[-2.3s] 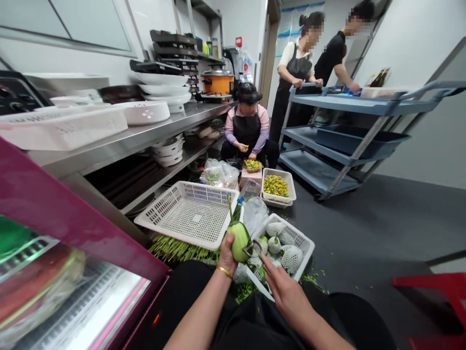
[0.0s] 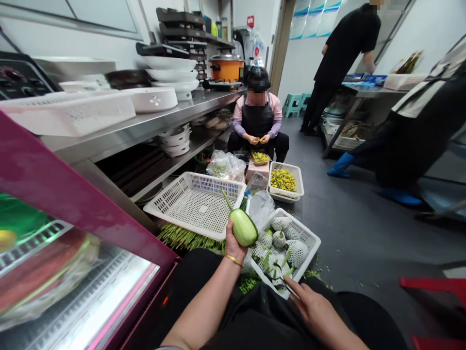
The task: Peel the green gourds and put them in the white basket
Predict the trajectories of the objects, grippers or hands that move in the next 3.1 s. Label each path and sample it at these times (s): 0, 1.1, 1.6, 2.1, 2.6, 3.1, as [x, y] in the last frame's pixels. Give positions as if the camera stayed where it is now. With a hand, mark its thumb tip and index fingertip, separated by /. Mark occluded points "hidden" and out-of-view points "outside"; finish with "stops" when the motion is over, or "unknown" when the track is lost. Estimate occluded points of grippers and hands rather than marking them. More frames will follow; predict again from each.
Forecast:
metal vegetable peeler: [286, 286] [290, 268] [262, 242] [273, 223] [290, 291] [267, 242]
left hand: [230, 218]/[240, 217] [237, 220]/[242, 219] [238, 216]/[242, 215] [243, 226]/[251, 223] [235, 217]/[244, 215] [240, 219]/[243, 216]
right hand: [292, 289]/[281, 274] [289, 276]/[278, 261] [276, 272]/[269, 252] [279, 235]/[271, 222] [292, 295]/[280, 280] [273, 263]/[265, 244]

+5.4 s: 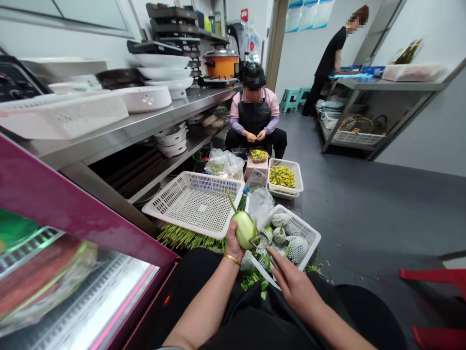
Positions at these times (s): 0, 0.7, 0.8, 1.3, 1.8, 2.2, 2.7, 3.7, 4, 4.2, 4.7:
green gourd with long stem: [245, 230] [238, 225] [243, 225] [248, 229] [254, 235] [244, 225] [245, 228] [248, 231] [244, 228] [246, 228] [252, 235]
metal vegetable peeler: [268, 254] [287, 283] [293, 267] [269, 258] [267, 222] [292, 285] [269, 263] [277, 235] [265, 249] [288, 255] [273, 253]
left hand: [235, 219]/[243, 215] [229, 217]/[238, 215] [231, 218]/[245, 216] [243, 221]/[244, 214] [245, 225]/[249, 218] [231, 217]/[240, 214] [237, 221]/[240, 215] [242, 221]/[246, 219] [236, 218]/[241, 216] [236, 219]/[246, 220] [246, 225]/[250, 220]
right hand: [273, 270]/[265, 250] [290, 286]/[279, 269] [295, 279]/[284, 262] [274, 270]/[266, 250] [274, 232]/[266, 219] [295, 294]/[283, 281] [273, 275]/[265, 256] [283, 249]/[275, 235] [269, 266]/[261, 247] [287, 266]/[278, 252] [279, 268]/[269, 250]

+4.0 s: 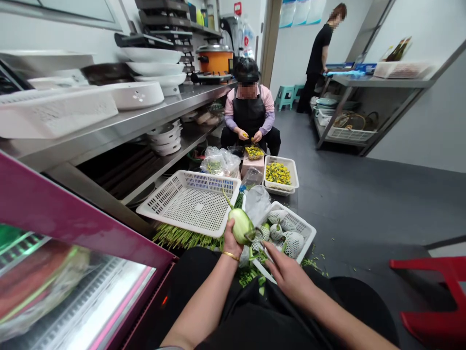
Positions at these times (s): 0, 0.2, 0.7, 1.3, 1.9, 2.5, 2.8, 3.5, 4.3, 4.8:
green gourd with long stem: [241, 227] [243, 226] [249, 233] [249, 233] [246, 231] [243, 229] [248, 235] [248, 233] [250, 237] [246, 231]
metal vegetable peeler: [262, 247] [285, 252] [270, 251] [263, 230] [264, 254] [282, 240] [262, 225] [260, 222] [262, 223] [281, 246]
left hand: [233, 217]/[238, 215] [233, 217]/[243, 218] [244, 224]/[247, 219] [241, 222]/[245, 217] unknown
right hand: [267, 263]/[259, 245] [284, 263]/[275, 249] [276, 265]/[267, 248] [265, 243]/[258, 227] [272, 267]/[262, 249] [284, 256]/[276, 242] [267, 237]/[258, 224] [266, 237]/[259, 224] [266, 234]/[258, 224] [286, 255]/[276, 242]

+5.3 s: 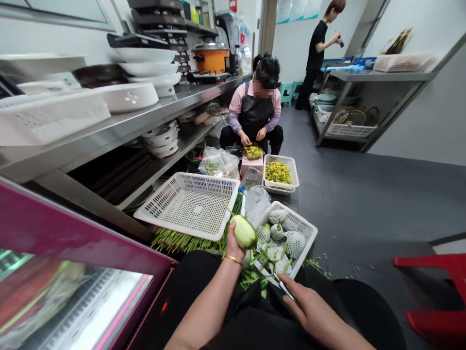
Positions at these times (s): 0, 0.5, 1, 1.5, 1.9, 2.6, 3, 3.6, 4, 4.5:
green gourd with long stem: [240, 233] [237, 231] [244, 237] [243, 233] [242, 232] [243, 232] [221, 218] [193, 213] [199, 198] [199, 198]
metal vegetable peeler: [277, 281] [268, 278] [264, 225] [289, 272] [275, 284] [289, 287] [288, 280] [304, 226] [325, 217] [327, 218]
right hand: [284, 291]/[273, 271] [274, 282]/[265, 265] [268, 238]/[261, 225] [290, 281]/[277, 265] [283, 296]/[272, 278] [292, 301]/[279, 282] [291, 285]/[280, 269] [308, 233]/[304, 227] [329, 220]/[322, 221] [327, 218]/[318, 221]

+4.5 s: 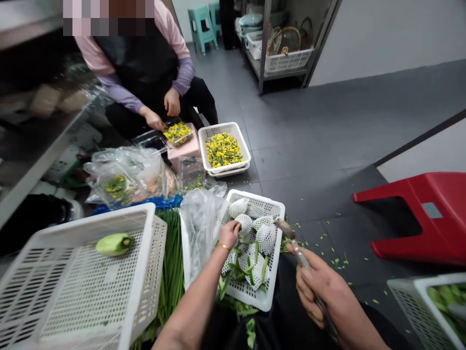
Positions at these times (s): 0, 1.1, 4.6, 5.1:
green gourd with long stem: [114, 245] [114, 245] [124, 254] [111, 274]
metal vegetable peeler: [296, 248] outside hidden outside
green gourd in white foam net: [242, 226] [218, 269] hidden hidden
right hand: [297, 264]/[283, 247] outside unknown

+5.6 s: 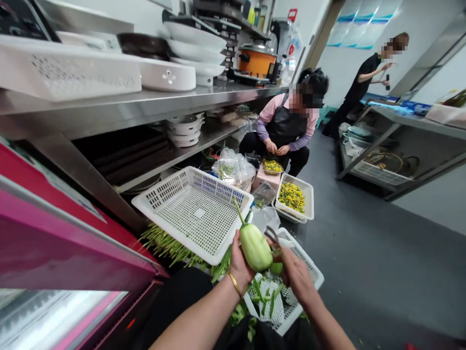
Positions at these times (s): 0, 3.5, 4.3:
green gourd with long stem: [256, 247] [260, 249] [267, 253]
metal vegetable peeler: [274, 240] [297, 299] [282, 256]
left hand: [239, 229]/[259, 234] [247, 231]/[257, 226] [256, 236]/[261, 229]
right hand: [282, 251]/[273, 245] [298, 313]/[294, 304] [282, 270]/[282, 275]

